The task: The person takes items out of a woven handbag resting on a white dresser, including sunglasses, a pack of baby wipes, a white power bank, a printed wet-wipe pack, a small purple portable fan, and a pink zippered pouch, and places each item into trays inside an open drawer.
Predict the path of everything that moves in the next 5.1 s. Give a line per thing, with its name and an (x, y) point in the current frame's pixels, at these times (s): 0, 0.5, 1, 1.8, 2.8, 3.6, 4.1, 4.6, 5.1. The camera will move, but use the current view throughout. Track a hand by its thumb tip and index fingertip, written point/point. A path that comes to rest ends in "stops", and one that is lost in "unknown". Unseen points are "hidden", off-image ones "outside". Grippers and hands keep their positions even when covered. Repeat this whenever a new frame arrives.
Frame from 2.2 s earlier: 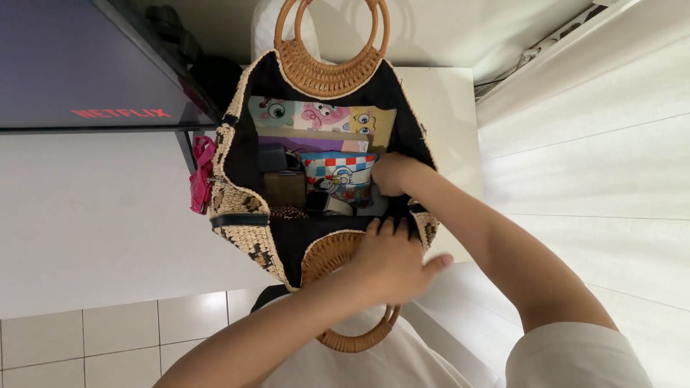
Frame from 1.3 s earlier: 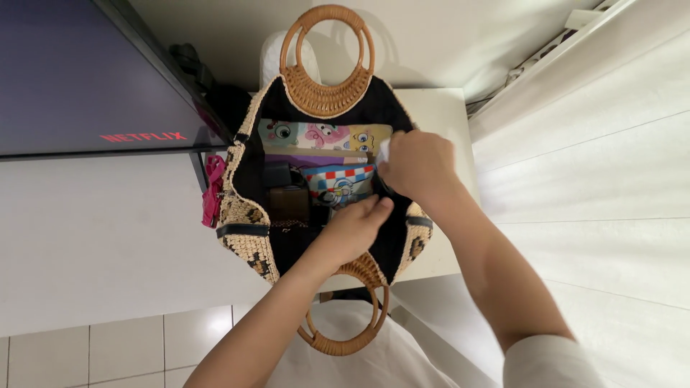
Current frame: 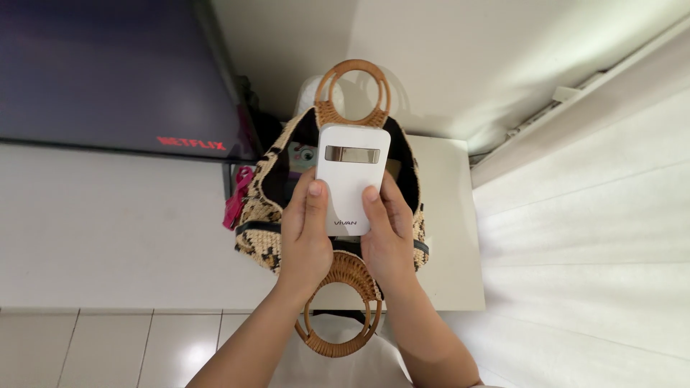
white power bank: (350, 179) (182, 267) outside outside outside outside outside outside outside
white dresser drawer: hidden hidden outside outside outside outside (70, 322) (80, 323) (91, 334)
left hand: (314, 182)/(339, 166) (140, 295)/(174, 248) outside unknown
right hand: (372, 187)/(361, 159) (214, 254)/(198, 234) outside outside outside outside (172, 315)/(173, 318) (162, 332)/(164, 336) (155, 361)/(163, 366)

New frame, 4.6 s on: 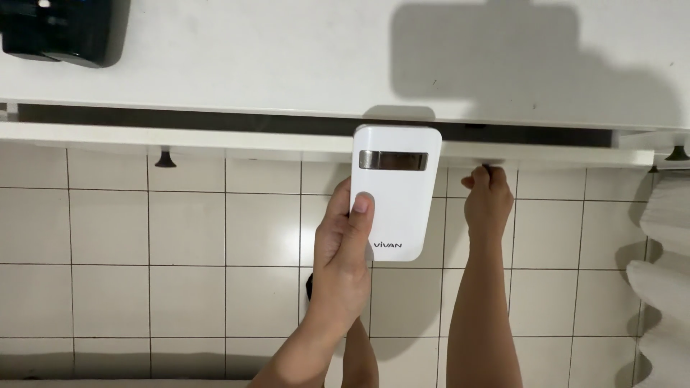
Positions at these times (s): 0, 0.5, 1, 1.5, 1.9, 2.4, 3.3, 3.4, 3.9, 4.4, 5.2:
white power bank: (394, 193) (400, 205) (404, 205) (406, 204) (397, 185) (397, 81) (398, 26) (398, 28) (396, 30) (369, 107) hidden
white dresser drawer: (323, 140) (322, 161) (323, 171) (320, 174) (348, 144) (348, 144) (348, 144) (348, 144) (348, 144) (348, 144) (312, 226)
left hand: (360, 198)/(382, 177) (368, 207)/(391, 184) (373, 206)/(398, 188) (376, 207)/(400, 187) (371, 183)/(391, 168) (384, 88)/(373, 85) (394, 13)/(382, 8) (395, 16)/outside (391, 23)/(383, 9) (345, 223)/(329, 159) (341, 331)/(326, 286)
right hand: (483, 170)/(472, 177) (484, 212)/(471, 220) (480, 266)/(471, 273) (470, 287)/(472, 283) (452, 247)/(451, 219) (418, 88)/(412, 88) (424, 22)/(424, 1) (422, 27)/outside (410, 31)/(417, 23) (371, 233)/(386, 171) (348, 345)/(384, 294)

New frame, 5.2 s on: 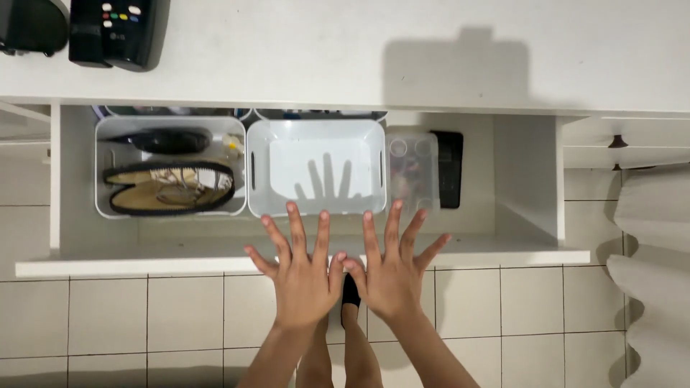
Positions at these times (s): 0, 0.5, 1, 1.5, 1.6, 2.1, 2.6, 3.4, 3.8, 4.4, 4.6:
white dresser drawer: (306, 199) (310, 182) (322, 179) (336, 178) (338, 176) hidden hidden hidden hidden hidden hidden
left hand: (338, 251)/(323, 213) (344, 205)/(331, 165) (348, 180)/(340, 145) (349, 174)/(347, 144) (350, 169)/(349, 145) (341, 187)/(339, 150) (435, 293)/(433, 225) outside outside outside outside
right hand: (345, 260)/(369, 214) (345, 212)/(370, 166) (352, 188)/(371, 148) (355, 183)/(369, 149) (353, 180)/(367, 150) (347, 191)/(361, 154) (452, 292)/(518, 245) outside outside outside outside

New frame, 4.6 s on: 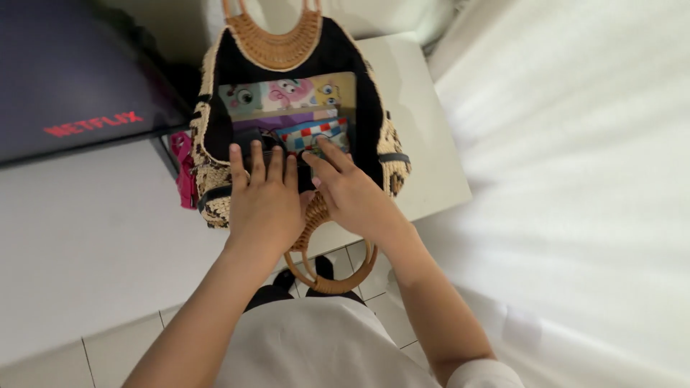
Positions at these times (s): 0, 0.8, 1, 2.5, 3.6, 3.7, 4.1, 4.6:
checkered printed wet-wipe pack: (315, 138) (315, 138) (315, 138) (309, 114) outside outside outside outside
left hand: (311, 189)/(288, 150) (314, 218)/(258, 225) (317, 224)/(260, 225) (296, 128)/(299, 112) outside outside outside outside
right hand: (319, 187)/(307, 156) (341, 206)/(347, 191) (344, 174)/(337, 168) (321, 162)/(319, 101) outside outside outside outside

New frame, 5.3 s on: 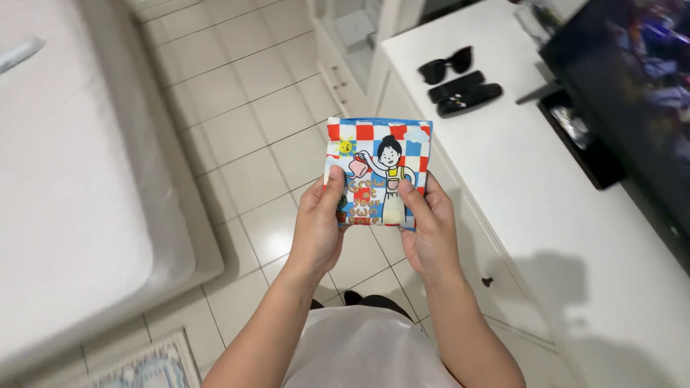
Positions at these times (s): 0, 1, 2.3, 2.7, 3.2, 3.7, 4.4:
checkered printed wet-wipe pack: (378, 174) (354, 182) (442, 251) (444, 255) (439, 260) (436, 261) (429, 256)
white dresser drawer: (458, 221) (458, 221) (420, 233) (418, 232) (406, 240) (388, 243) (395, 242)
left hand: (333, 168)/(361, 172) (330, 195)/(348, 181) (430, 260)/(433, 252) (432, 263)/(436, 257) (426, 263)/(431, 261) (426, 260)/(432, 263) (420, 253)/(424, 257)
right hand: (404, 181)/(395, 164) (361, 204)/(370, 197) (483, 313)/(474, 313) (479, 319)/(470, 318) (462, 325)/(453, 326) (429, 342)/(420, 349) (438, 293)/(445, 289)

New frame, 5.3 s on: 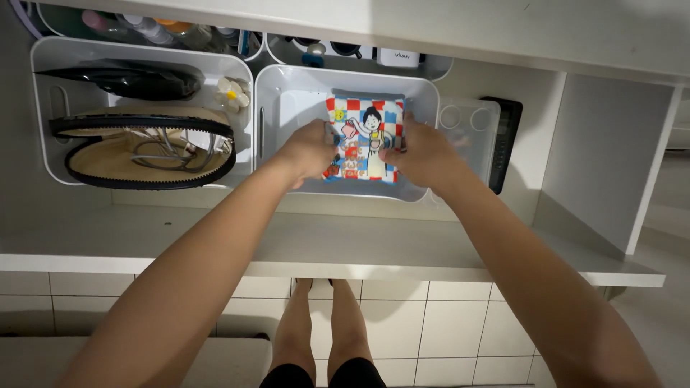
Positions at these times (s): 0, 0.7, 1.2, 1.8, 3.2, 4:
checkered printed wet-wipe pack: (364, 138) (361, 145) (365, 147) (355, 238) (355, 238) hidden
left hand: (336, 149)/(333, 141) (331, 159)/(323, 157) (333, 158)/(326, 148) outside/(316, 361) unknown
right hand: (384, 156)/(404, 124) (394, 153)/(387, 136) (384, 173)/(383, 139) outside/(412, 327) unknown

